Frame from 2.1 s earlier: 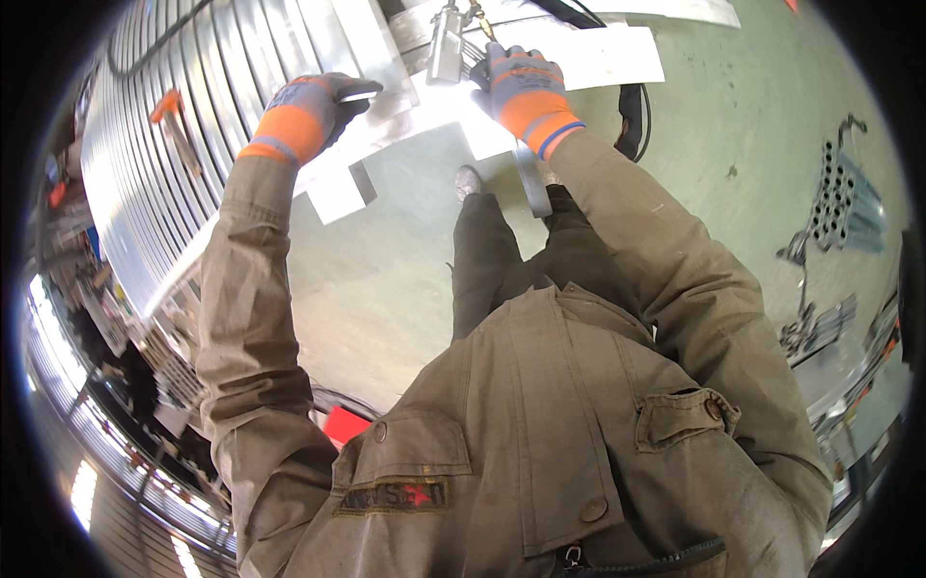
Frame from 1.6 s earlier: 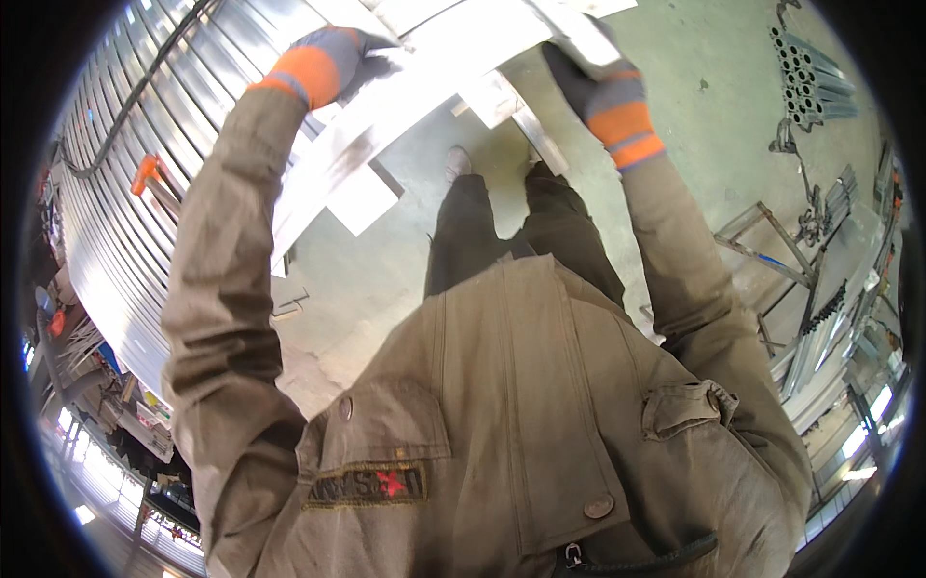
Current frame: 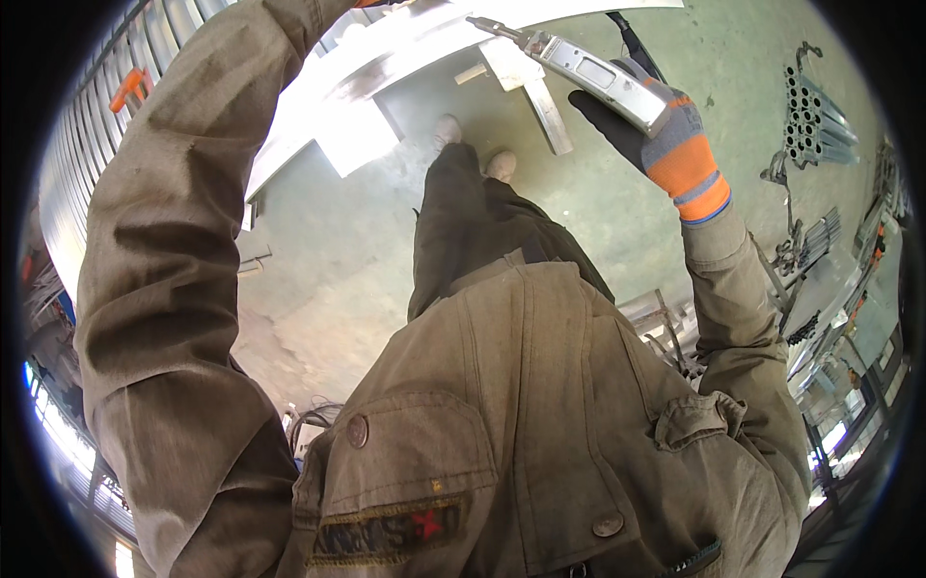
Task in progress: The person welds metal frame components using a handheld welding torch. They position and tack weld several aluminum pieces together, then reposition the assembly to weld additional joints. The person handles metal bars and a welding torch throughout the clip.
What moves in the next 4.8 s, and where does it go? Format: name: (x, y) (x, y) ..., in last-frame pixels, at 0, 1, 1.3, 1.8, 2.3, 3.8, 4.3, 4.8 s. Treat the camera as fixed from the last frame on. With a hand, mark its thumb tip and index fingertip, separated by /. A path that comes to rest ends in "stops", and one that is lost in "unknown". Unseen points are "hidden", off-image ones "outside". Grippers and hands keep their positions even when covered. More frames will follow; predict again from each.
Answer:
silver handheld welding torch: (600, 81) (629, 30) (650, 36) (648, 46) (630, 43) (571, 69) (564, 71) (553, 72)
small metal shield plate with handle: hidden (426, 27) outside outside outside outside stops
black sleeved torch cable: (637, 46) outside outside outside outside (642, 41) stops
left hand: outside (423, 38)/(400, 40) outside outside outside outside outside outside
right hand: (583, 108)/(595, 77) (624, 63)/(619, 33) (647, 70)/(641, 35) (649, 77)/(639, 46) (635, 74)/(625, 47) (591, 104)/(588, 70) stops

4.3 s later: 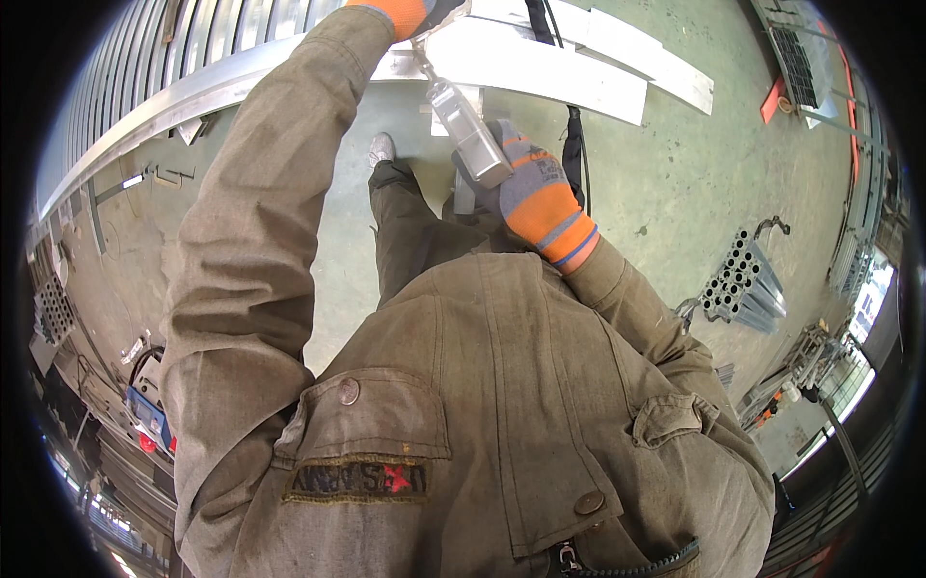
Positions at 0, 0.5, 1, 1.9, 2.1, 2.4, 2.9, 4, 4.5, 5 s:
silver handheld welding torch: (469, 133) (461, 131) (458, 130) (457, 133) (457, 133) (457, 133) (483, 155) (470, 146) (455, 139) (452, 136)
right hand: (473, 174)/(490, 140) (474, 175)/(490, 146) (470, 175)/(489, 144) (465, 181)/(485, 148) (467, 183)/(484, 150) (470, 186)/(486, 161) (489, 203)/(503, 152) (480, 192)/(497, 153) (467, 185)/(485, 147) (464, 175)/(483, 145)

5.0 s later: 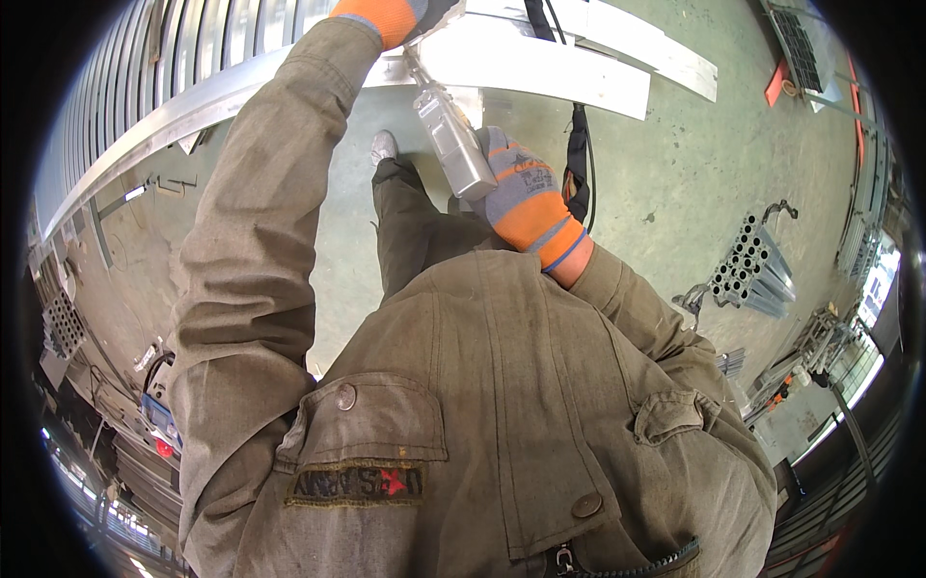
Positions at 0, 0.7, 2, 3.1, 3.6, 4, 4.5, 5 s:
silver handheld welding torch: (453, 142) (455, 142) (458, 140) (479, 134) (478, 120) (476, 122) (476, 121) (478, 134)
left hand: outside outside outside outside outside/(423, 3) stops
right hand: (467, 181)/(485, 150) (465, 190)/(483, 161) (472, 180)/(491, 149) (473, 168)/(491, 142) (469, 155)/(477, 135) (467, 151)/(479, 136) (466, 153)/(475, 135) (471, 177)/(489, 145)

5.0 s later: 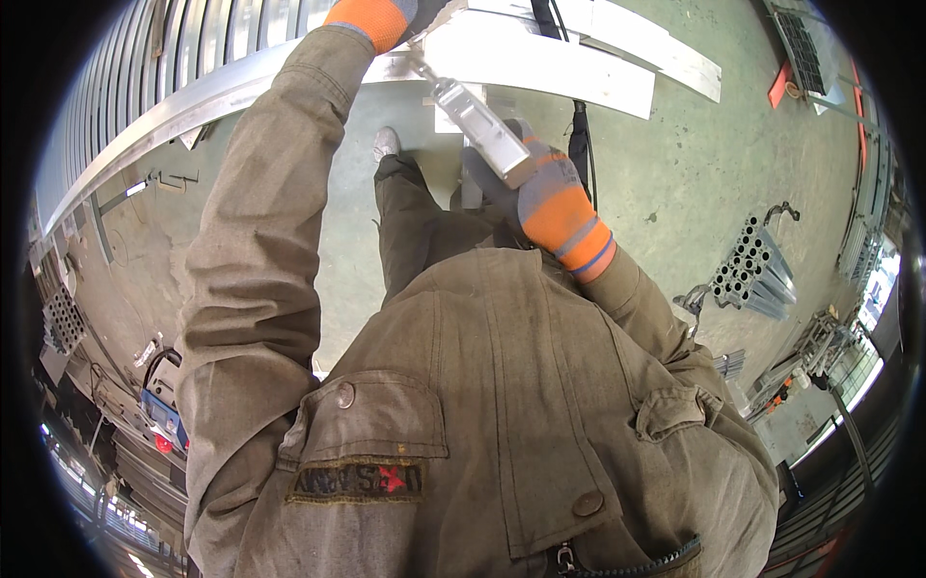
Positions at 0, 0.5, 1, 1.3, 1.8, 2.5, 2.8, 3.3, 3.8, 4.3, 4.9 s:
silver handheld welding torch: (483, 130) (468, 139) (463, 135) (463, 135) (463, 136) (461, 136) (460, 137) (460, 136) (537, 148) (646, 166) (664, 117)
small metal shield plate with handle: (447, 17) (448, 15) (448, 16) (448, 17) (448, 17) (448, 18) (448, 18) (448, 17) (452, 14) (437, 2) (428, 8)
right hand: (476, 174)/(494, 142) (480, 185)/(497, 148) (474, 173)/(493, 146) (476, 174)/(493, 146) (474, 174)/(493, 144) (473, 176)/(493, 148) (475, 175)/(492, 147) (474, 174)/(493, 145) (520, 176)/(535, 145) (623, 169)/(619, 173) (643, 115)/(641, 118)

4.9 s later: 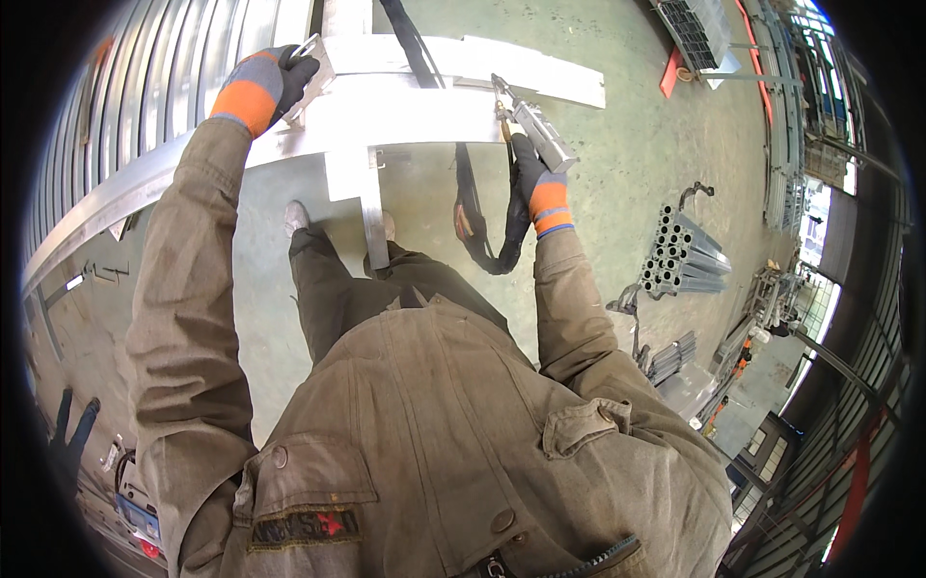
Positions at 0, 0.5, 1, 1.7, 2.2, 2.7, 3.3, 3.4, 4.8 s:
silver handheld welding torch: (541, 136) (573, 190) (413, 259) (564, 249) (826, 192) (820, 337) (739, 344) (732, 327) (735, 246)
black sleeved torch cable: (467, 188) (482, 185) (495, 180) (546, 117) (579, 143) (734, 232) (725, 205) (725, 168) (664, 227)
left hand: (313, 61)/(296, 74) (310, 63)/(294, 75) (304, 59)/(284, 77) (261, 99)/(233, 76) (336, 276)/(326, 272) (445, 96)/(459, 117) outside/(504, 7) outside (459, 9)/outside
right hand: (519, 140)/(519, 143) (549, 193)/(550, 192) (428, 264)/(427, 247) (561, 246)/(571, 230) (818, 188)/(804, 162) (813, 346)/(819, 319) (718, 320)/(717, 308) (710, 306)/(707, 295) (729, 241)/(727, 238)

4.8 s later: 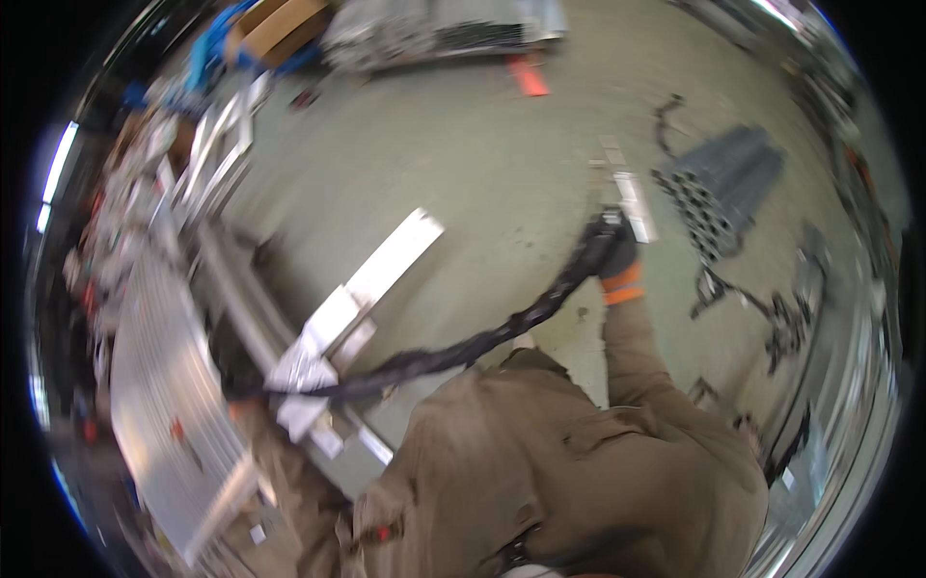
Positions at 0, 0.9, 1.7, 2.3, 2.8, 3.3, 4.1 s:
silver handheld welding torch: (632, 205) (658, 137) (343, 165) (267, 310) (258, 421) (252, 447) (269, 436)
black sleeved torch cable: (456, 354) (419, 320) (319, 328) (278, 369) (224, 419) (221, 437) (238, 421)
left hand: (241, 389)/(237, 386) (301, 372)/(305, 365) (356, 414)/(363, 407) (371, 423)/(378, 416) (332, 424)/(336, 416) (323, 427)/(324, 423) (339, 396)/(347, 390)
right hand: (620, 211)/(609, 216) (647, 138)/(630, 135) (357, 207)/(359, 179) (286, 331)/(294, 324) (270, 434)/(276, 424) (266, 461)/(269, 451) (278, 452)/(287, 437)

